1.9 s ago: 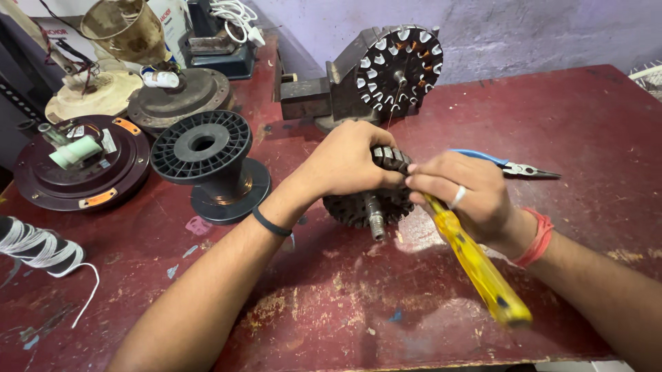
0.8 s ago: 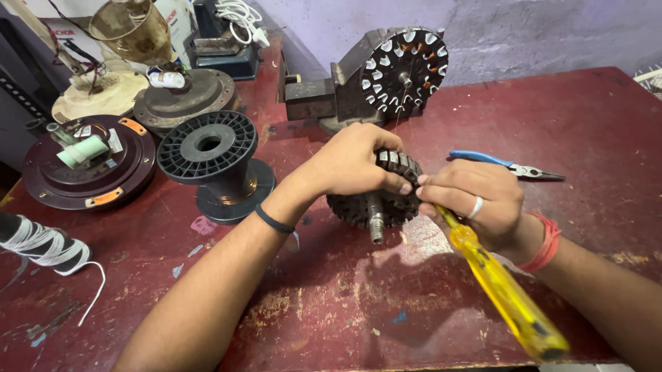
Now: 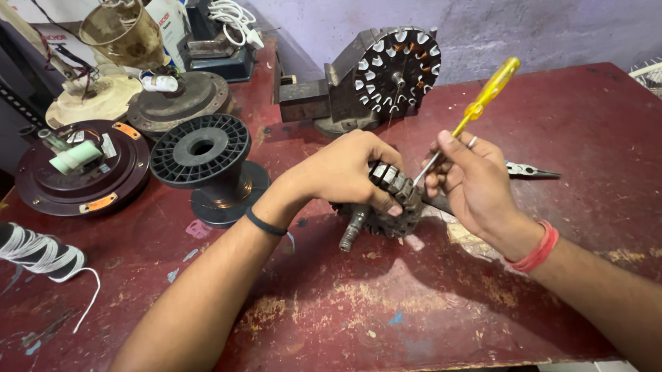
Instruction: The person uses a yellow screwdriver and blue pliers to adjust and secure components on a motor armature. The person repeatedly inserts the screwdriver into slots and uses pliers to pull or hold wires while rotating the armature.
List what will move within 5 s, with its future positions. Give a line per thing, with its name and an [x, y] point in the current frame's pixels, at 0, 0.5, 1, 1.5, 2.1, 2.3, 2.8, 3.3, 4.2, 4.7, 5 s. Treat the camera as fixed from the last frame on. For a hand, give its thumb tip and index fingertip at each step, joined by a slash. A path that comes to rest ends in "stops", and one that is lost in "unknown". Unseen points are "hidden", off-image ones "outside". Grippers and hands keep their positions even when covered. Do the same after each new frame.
slotted metal motor armature with shaft: [381, 198] [380, 201] [384, 203] [383, 202] [378, 199] [374, 198] [375, 195] [375, 196] [372, 195] [365, 195] [362, 196]
yellow screwdriver: [471, 116] [443, 123] [432, 127] [451, 117] [434, 148] [446, 203] [439, 214] stops
blue-handled long-nose pliers: [520, 169] [520, 169] [520, 169] [520, 169] [520, 169] [520, 169] [449, 159] [473, 152] [423, 95] [406, 109] [397, 117]
left hand: [392, 215]/[390, 190] [393, 215]/[389, 193] [397, 214]/[396, 190] [396, 212]/[390, 190] [392, 208]/[384, 184] [391, 207]/[386, 184] [396, 200]/[402, 169] [396, 205]/[379, 178] [388, 203]/[378, 181] [364, 210]/[372, 194] [362, 210]/[370, 190]
right hand: [448, 135]/[439, 148] [432, 144]/[428, 155] [425, 149]/[423, 161] [437, 137]/[437, 152] [449, 173]/[470, 182] [452, 213]/[462, 211] [466, 180]/[454, 164] [455, 165]/[457, 137] [469, 16]/[423, 6] [458, 41]/[423, 28] [438, 60]/[419, 37]

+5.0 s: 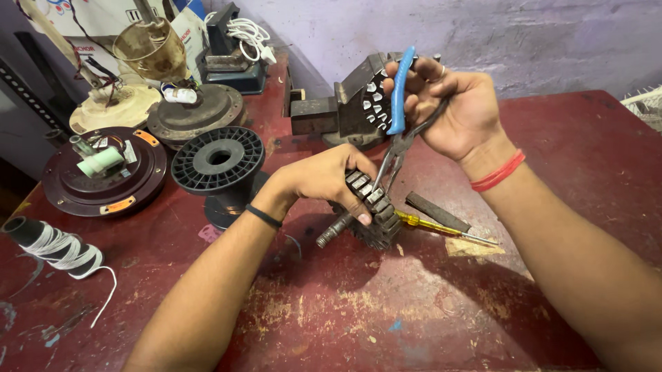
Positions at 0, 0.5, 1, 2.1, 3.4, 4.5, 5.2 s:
slotted metal motor armature with shaft: [367, 210] [370, 212] [377, 216] [378, 216] [375, 215] [371, 213] [382, 223]
blue-handled long-nose pliers: [401, 138] [408, 147] [426, 166] [428, 164] [419, 166] [409, 168] [433, 180]
left hand: [367, 223]/[374, 204] [367, 226]/[372, 205] [377, 232]/[380, 210] [379, 231]/[379, 205] [375, 228]/[378, 206] [367, 227]/[375, 204] [378, 240]/[390, 214]
right hand: [440, 87]/[423, 66] [442, 110]/[444, 98] [468, 134]/[457, 124] [459, 141]/[455, 117] [444, 145]/[428, 115] [432, 157]/[424, 130] [444, 159]/[440, 141]

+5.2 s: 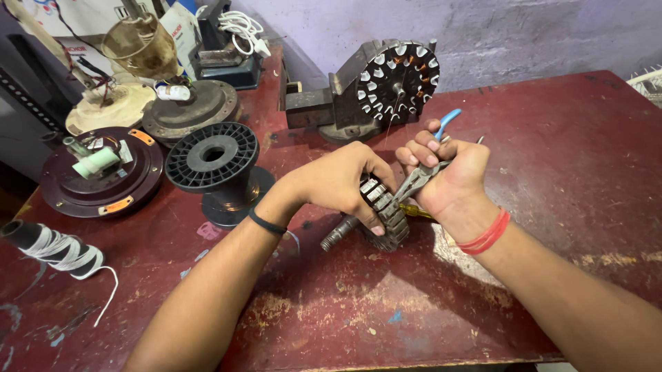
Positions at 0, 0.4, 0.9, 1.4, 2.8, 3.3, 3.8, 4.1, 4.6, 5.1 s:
slotted metal motor armature with shaft: [379, 213] [384, 205] [396, 212] [388, 207] [382, 211] stops
blue-handled long-nose pliers: [428, 168] [453, 134] [451, 144] [418, 146] [406, 142] [410, 151] [414, 141] [414, 141] [419, 139] [419, 134]
left hand: [375, 230]/[387, 204] [388, 215]/[382, 192] [396, 219]/[397, 197] [398, 221]/[387, 193] [390, 224]/[384, 202] [392, 223]/[380, 202] [391, 224]/[380, 203] [392, 226]/[379, 202] [393, 229]/[379, 204] [395, 230]/[377, 205]
right hand: [441, 147]/[436, 128] [477, 106]/[458, 77] [451, 118]/[445, 98] [407, 159]/[401, 115] [410, 147]/[397, 130] [410, 155]/[405, 134] [413, 144]/[408, 130] [412, 151]/[407, 135] [413, 154]/[409, 138] [413, 144]/[408, 130]

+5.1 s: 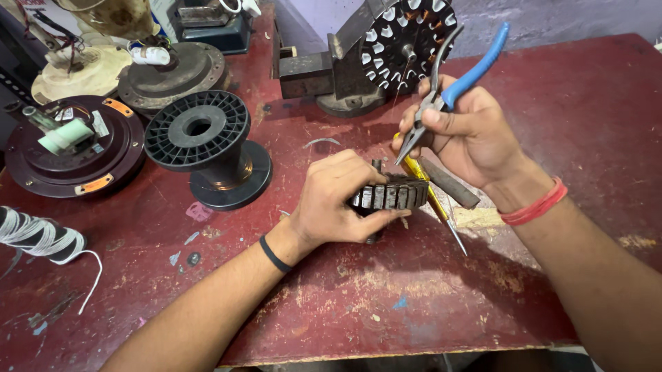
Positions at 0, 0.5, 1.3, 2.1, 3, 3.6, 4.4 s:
slotted metal motor armature with shaft: [387, 196] [388, 196] [388, 196] [356, 171] [349, 166] [345, 169] [346, 163]
blue-handled long-nose pliers: [434, 105] [467, 83] [476, 162] stops
flat dark metal file: [450, 184] [450, 184] [454, 189] [372, 152] [356, 159] [344, 163] [356, 139]
left hand: [399, 214]/[380, 186] [400, 214]/[388, 183] [393, 210]/[397, 182] [369, 170]/[362, 133] [366, 154]/[354, 133] [361, 165]/[349, 129] [364, 157]/[352, 128]
right hand: [423, 118]/[418, 102] [436, 97]/[436, 88] [454, 165]/[445, 154] [383, 174]/[375, 146] [366, 142]/[366, 133] [363, 167]/[362, 133] [358, 171]/[362, 128]

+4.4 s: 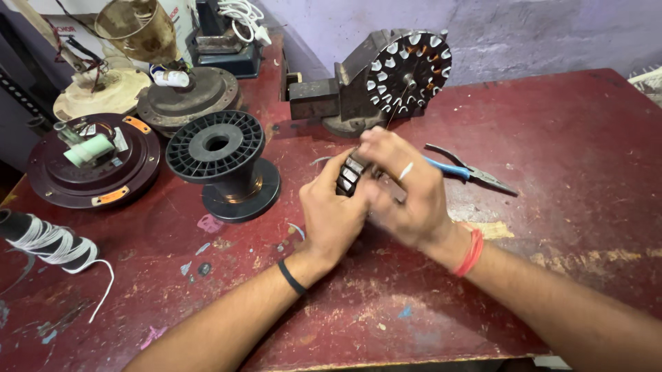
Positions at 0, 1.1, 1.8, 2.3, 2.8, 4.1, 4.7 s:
slotted metal motor armature with shaft: [353, 176] [355, 174] [360, 171] [364, 168] [356, 172] [355, 177] [352, 181]
flat dark metal file: [364, 153] [370, 156] [377, 140] [383, 139] [367, 148] [368, 150] [399, 141]
right hand: [366, 182]/[369, 143] [393, 153]/[379, 141] [395, 146]/[376, 138] [398, 144]/[378, 140] [380, 155]/[367, 148] [385, 152]/[371, 143] [385, 157]/[368, 140]

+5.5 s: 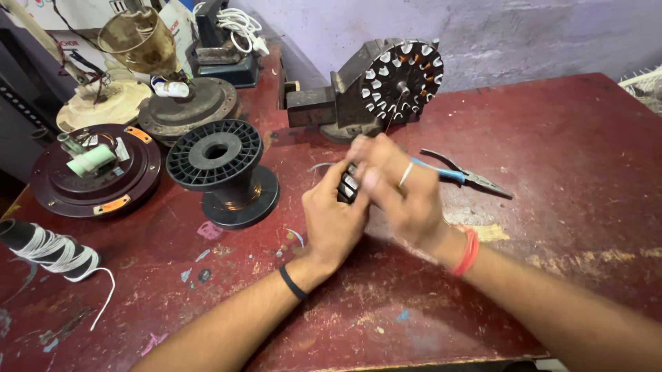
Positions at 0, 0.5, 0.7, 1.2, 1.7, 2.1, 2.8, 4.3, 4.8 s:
slotted metal motor armature with shaft: [350, 184] [356, 178] [353, 183] [348, 186] [366, 179] [372, 180] [386, 208] [392, 209] [392, 209]
yellow screwdriver: [396, 181] [396, 181] [396, 181] [396, 181] [396, 181] [396, 181] [432, 204] [439, 118] [437, 119]
flat dark metal file: [378, 145] [371, 143] [361, 152] [394, 150] [381, 150] [443, 144] [497, 213] hidden hidden
left hand: [372, 176]/[355, 153] [369, 176]/[355, 155] [365, 178]/[354, 157] [367, 176]/[359, 159] [380, 180]/[365, 159] [382, 187]/[368, 163] [390, 220]/[390, 195] [394, 229]/[385, 200] [388, 228]/[385, 200]
right hand: [375, 161]/[364, 142] [377, 146]/[364, 140] [369, 167]/[356, 150] [380, 156]/[368, 138] [389, 147]/[377, 145] [435, 133]/[432, 131] [445, 218]/[451, 215] [411, 149]/[418, 126] [407, 151]/[406, 138]

